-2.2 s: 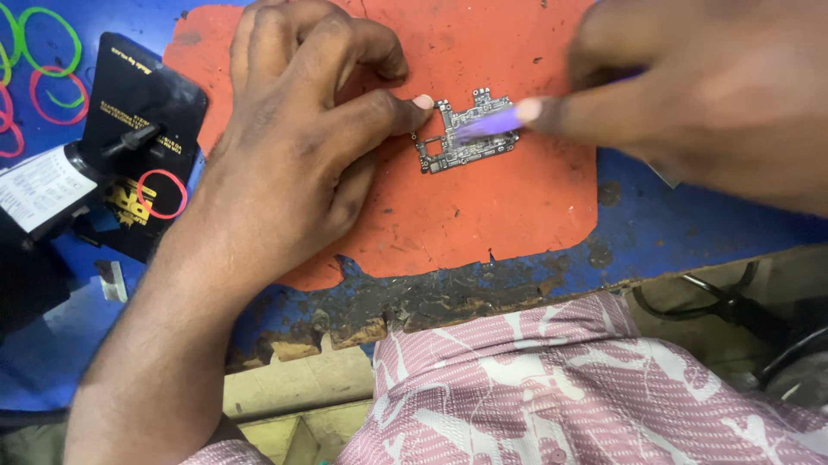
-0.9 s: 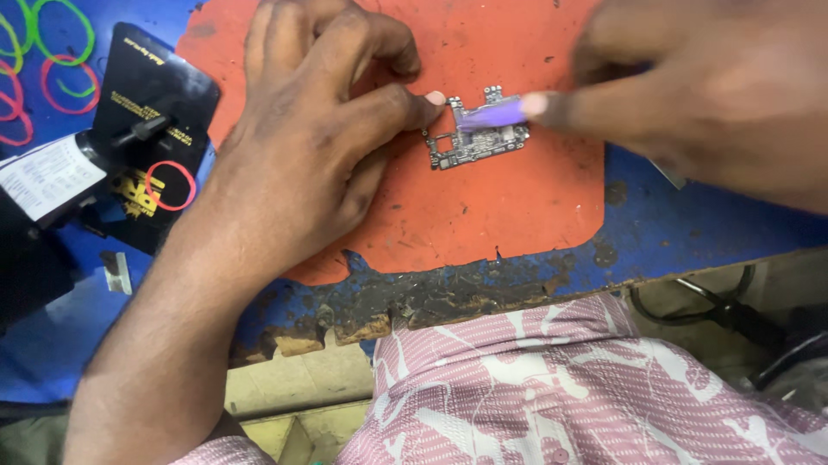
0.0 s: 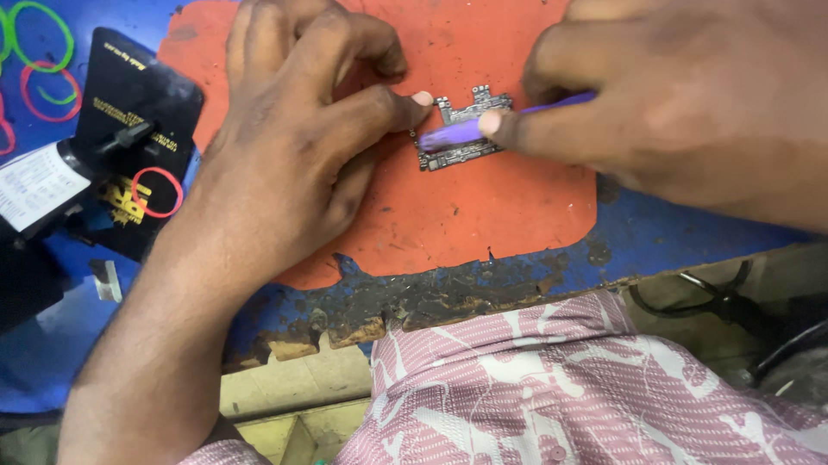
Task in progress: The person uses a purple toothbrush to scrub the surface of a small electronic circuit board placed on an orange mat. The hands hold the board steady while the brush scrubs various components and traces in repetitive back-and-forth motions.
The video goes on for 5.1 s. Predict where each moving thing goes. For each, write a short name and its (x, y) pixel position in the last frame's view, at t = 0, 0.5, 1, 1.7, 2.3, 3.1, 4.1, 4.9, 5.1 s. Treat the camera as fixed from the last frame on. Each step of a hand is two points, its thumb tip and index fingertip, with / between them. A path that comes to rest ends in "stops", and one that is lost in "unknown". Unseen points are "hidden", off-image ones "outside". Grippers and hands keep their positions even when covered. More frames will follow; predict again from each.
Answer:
purple toothbrush: (554, 108) (601, 95) (538, 105) (528, 87) (541, 99) (591, 105) (592, 116) (542, 125) (591, 83)
left hand: (380, 141)/(405, 123) (372, 144)/(400, 122) (374, 140)/(388, 124) (374, 143)/(388, 126) (373, 147)/(388, 126) (356, 144)/(388, 126) stops
right hand: (611, 149)/(535, 128) (593, 131)/(531, 109) (575, 131)/(570, 128) (577, 117)/(522, 109) (566, 117)/(558, 115) (573, 139)/(558, 108) (550, 146)/(564, 118) (554, 152)/(535, 126) (564, 132)/(556, 114)

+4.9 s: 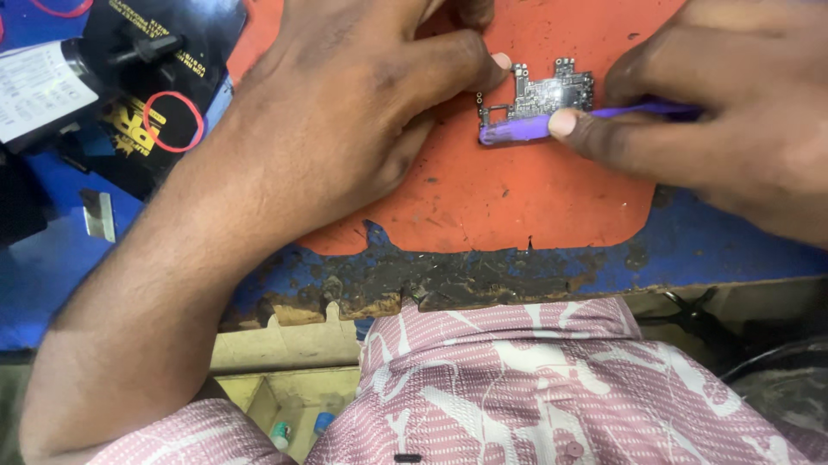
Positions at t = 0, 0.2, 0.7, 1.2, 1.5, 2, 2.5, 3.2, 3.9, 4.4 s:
purple toothbrush: (615, 112) (676, 77) (653, 78) (669, 83) (674, 86) (635, 80) (668, 73) (640, 82) (621, 115) (669, 107)
right hand: (621, 143)/(604, 112) (633, 124)/(627, 104) (629, 125)/(638, 102) (637, 135)/(633, 117) (645, 127)/(622, 107) (633, 131)/(618, 109) (653, 107)/(630, 93) (645, 124)/(626, 109) (648, 152)/(612, 135) (625, 161)/(610, 138)

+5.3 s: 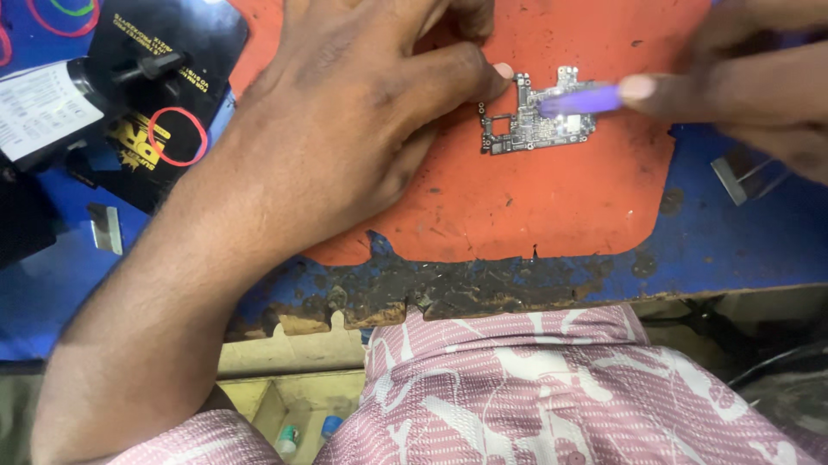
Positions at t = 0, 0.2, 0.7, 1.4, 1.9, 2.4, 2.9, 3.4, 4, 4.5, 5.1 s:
purple toothbrush: (678, 85) (633, 84) (687, 98) (671, 110) (617, 121) (663, 117) (610, 128) (690, 95) (660, 76) (670, 79) (710, 88)
right hand: (640, 121)/(626, 111) (635, 120)/(649, 110) (650, 148)/(638, 124) (638, 161)/(610, 138) (628, 160)/(599, 129) (627, 170)/(602, 140) (618, 162)/(605, 124) (650, 132)/(641, 113) (614, 98)/(626, 98) (649, 105)/(622, 95) (640, 143)/(619, 126)

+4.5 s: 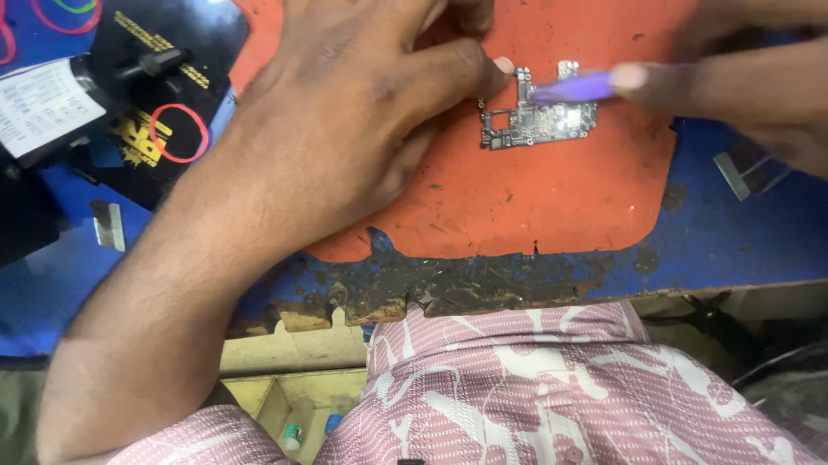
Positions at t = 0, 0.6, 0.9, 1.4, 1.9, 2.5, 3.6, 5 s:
purple toothbrush: (673, 74) (713, 82) (710, 83) (630, 115) (668, 114) (656, 86) (445, 43) (431, 63)
left hand: (435, 111)/(471, 93) (441, 106)/(480, 89) (442, 105)/(482, 87) (449, 105)/(484, 90) (435, 113)/(471, 91) (449, 108)/(480, 84) (406, 33)/(374, 18) (381, 56)/(381, 59)
right hand: (651, 99)/(624, 90) (643, 139)/(622, 122) (641, 95)/(670, 126) (643, 149)/(625, 126) (649, 153)/(626, 117) (682, 119)/(636, 91) unknown

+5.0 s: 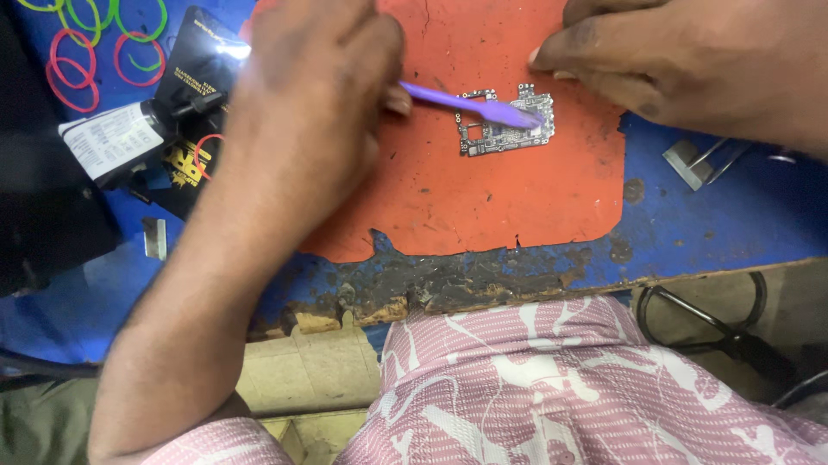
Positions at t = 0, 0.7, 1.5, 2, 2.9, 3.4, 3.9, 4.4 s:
purple toothbrush: (409, 89) (400, 78) (404, 84) (417, 93) (432, 114) (419, 102) (407, 80) (435, 101)
left hand: (370, 87)/(366, 87) (374, 83)/(361, 82) (371, 100)/(368, 87) (373, 102)/(374, 83) (401, 115)/(398, 103) (393, 111)/(386, 99) (385, 97)/(384, 93) (398, 105)/(394, 93)
right hand: (571, 78)/(542, 55) (584, 95)/(523, 76) (572, 88)/(517, 71) (576, 79)/(523, 63) (566, 83)/(526, 73) (578, 79)/(530, 67) (577, 77)/(530, 69) (572, 85)/(522, 73)

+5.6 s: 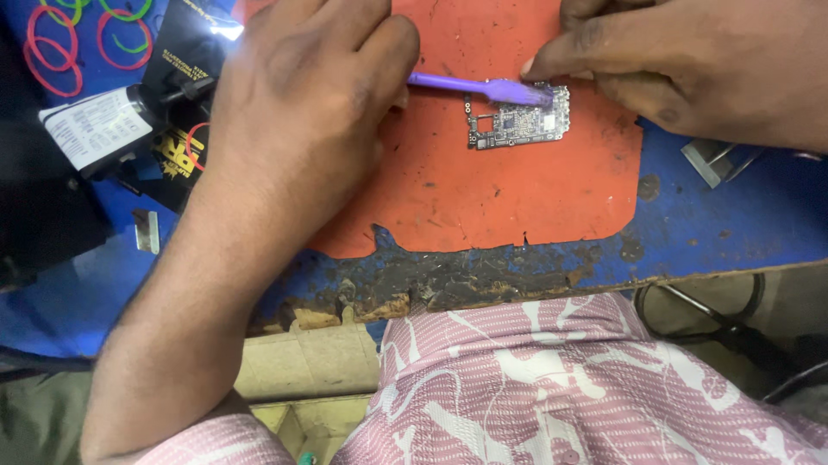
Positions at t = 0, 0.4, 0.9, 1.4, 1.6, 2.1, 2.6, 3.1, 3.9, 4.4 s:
purple toothbrush: (417, 79) (446, 98) (419, 79) (427, 86) (445, 103) (420, 95) (405, 83) (436, 108) (434, 87) (426, 77)
left hand: (391, 96)/(389, 89) (415, 103)/(408, 97) (398, 91)/(392, 86) (390, 94)/(390, 91) (391, 96)/(387, 101) (377, 99)/(378, 92) (382, 97)/(378, 94) (395, 101)/(389, 96) (383, 101)/(388, 95) (386, 94)/(386, 95)

